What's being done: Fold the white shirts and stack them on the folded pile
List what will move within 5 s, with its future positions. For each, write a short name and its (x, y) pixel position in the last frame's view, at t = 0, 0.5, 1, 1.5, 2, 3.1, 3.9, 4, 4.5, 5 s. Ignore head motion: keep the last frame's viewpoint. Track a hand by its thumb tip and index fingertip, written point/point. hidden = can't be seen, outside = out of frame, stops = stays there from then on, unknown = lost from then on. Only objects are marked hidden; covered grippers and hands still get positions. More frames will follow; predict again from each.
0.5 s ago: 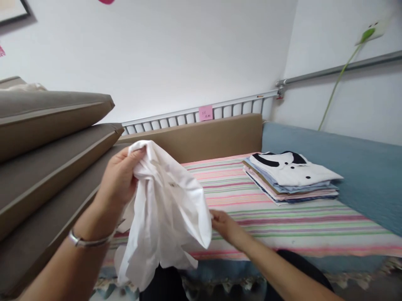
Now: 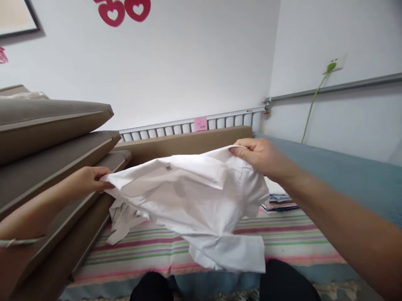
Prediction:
white collared shirt: (192, 201) (190, 219) (190, 150) (188, 226) (191, 226) (196, 214) stops
right hand: (230, 148)/(234, 160) (221, 156)/(227, 163) (235, 103)/(235, 114) (231, 263)/(226, 263) (236, 271)/(230, 269) (229, 217)/(232, 225) (231, 222)/(234, 229) stops

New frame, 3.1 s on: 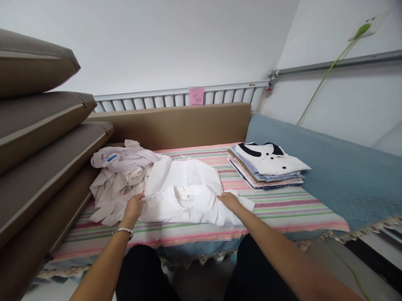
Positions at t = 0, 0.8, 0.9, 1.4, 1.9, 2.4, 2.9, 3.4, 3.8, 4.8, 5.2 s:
left hand: (143, 200)/(145, 197) (185, 214)/(188, 211) (185, 214)/(187, 212) (170, 199)/(171, 193) (151, 200)/(151, 199) (169, 214)/(171, 210) (180, 227)/(182, 228) (180, 226)/(183, 226) (183, 226)/(184, 218) (181, 220)/(186, 215) (187, 215)/(188, 217)
right hand: (218, 195)/(221, 202) (219, 200)/(222, 206) (220, 200)/(221, 206) (220, 200)/(221, 206) (219, 202)/(220, 207) (221, 202)/(216, 196) (191, 222)/(183, 213) (190, 219)/(189, 219) (188, 221)/(182, 221) (188, 218)/(189, 217) (191, 223)/(188, 213)

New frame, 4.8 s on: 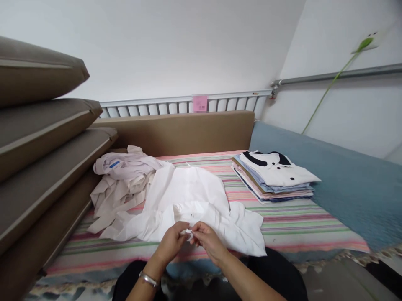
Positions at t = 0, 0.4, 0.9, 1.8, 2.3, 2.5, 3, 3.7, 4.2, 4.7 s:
left hand: (185, 234)/(190, 228) (191, 228)/(192, 231) (186, 259)/(179, 255) (174, 228)/(176, 222) (177, 224)/(176, 219) (181, 222)/(180, 214) (178, 235)/(182, 227) (182, 236)/(185, 237) (172, 214)/(168, 216) (177, 206)/(174, 208)
right hand: (192, 232)/(193, 231) (196, 237)/(192, 226) (196, 238)/(191, 225) (194, 239)/(189, 224) (187, 229)/(187, 231) (185, 240)/(183, 234) (186, 239)/(184, 240) (190, 237)/(188, 237) (191, 242)/(192, 247) (191, 248)/(193, 255)

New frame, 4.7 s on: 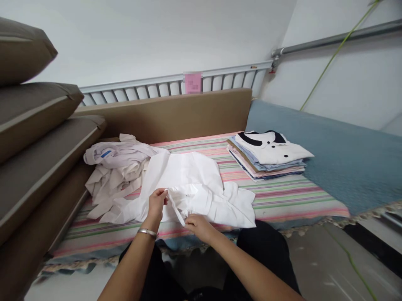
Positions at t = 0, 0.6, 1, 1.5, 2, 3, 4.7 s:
white collared shirt: (186, 186) (186, 186) (186, 186) (185, 186) (183, 184) (181, 206) (170, 109)
left hand: (170, 190)/(168, 192) (168, 208)/(174, 210) (168, 217)/(171, 216) (165, 202)/(167, 197) (152, 205)/(156, 198) (138, 258)/(147, 243) (61, 34)/(54, 50)
right hand: (186, 226)/(188, 231) (189, 213)/(191, 217) (175, 221)/(176, 215) (201, 188)/(201, 184) (209, 193)/(206, 193) (237, 240)/(225, 225) (280, 2)/(270, 18)

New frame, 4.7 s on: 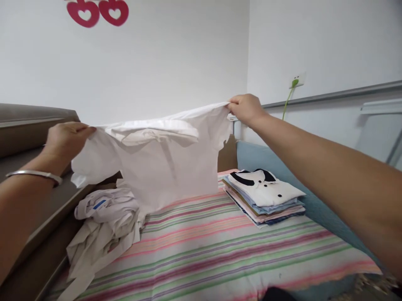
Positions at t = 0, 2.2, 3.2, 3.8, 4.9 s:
white collared shirt: (166, 159) (185, 238) (186, 249) (186, 249) (180, 250)
left hand: (95, 127)/(86, 131) outside (180, 226)/(178, 216) (172, 203)/(171, 198) (196, 240)/(196, 228)
right hand: (228, 105)/(226, 110) (212, 297)/outside (196, 222)/(195, 214) (195, 201)/(195, 196) (243, 220)/(243, 216)

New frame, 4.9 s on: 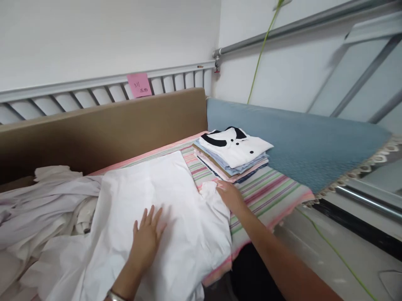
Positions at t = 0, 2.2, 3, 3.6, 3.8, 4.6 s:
white collared shirt: (151, 230) (145, 226) (139, 249) (133, 255) (133, 255) (112, 246)
left hand: (164, 226)/(163, 211) (130, 231)/(131, 249) (131, 237)/(133, 240) (98, 255)/(93, 245) outside (39, 291)/(49, 278)
right hand: (215, 188)/(214, 182) (162, 175)/(161, 170) (179, 272)/(176, 265) (166, 273)/(161, 259) (139, 266)/(135, 243) (129, 242)/(129, 229)

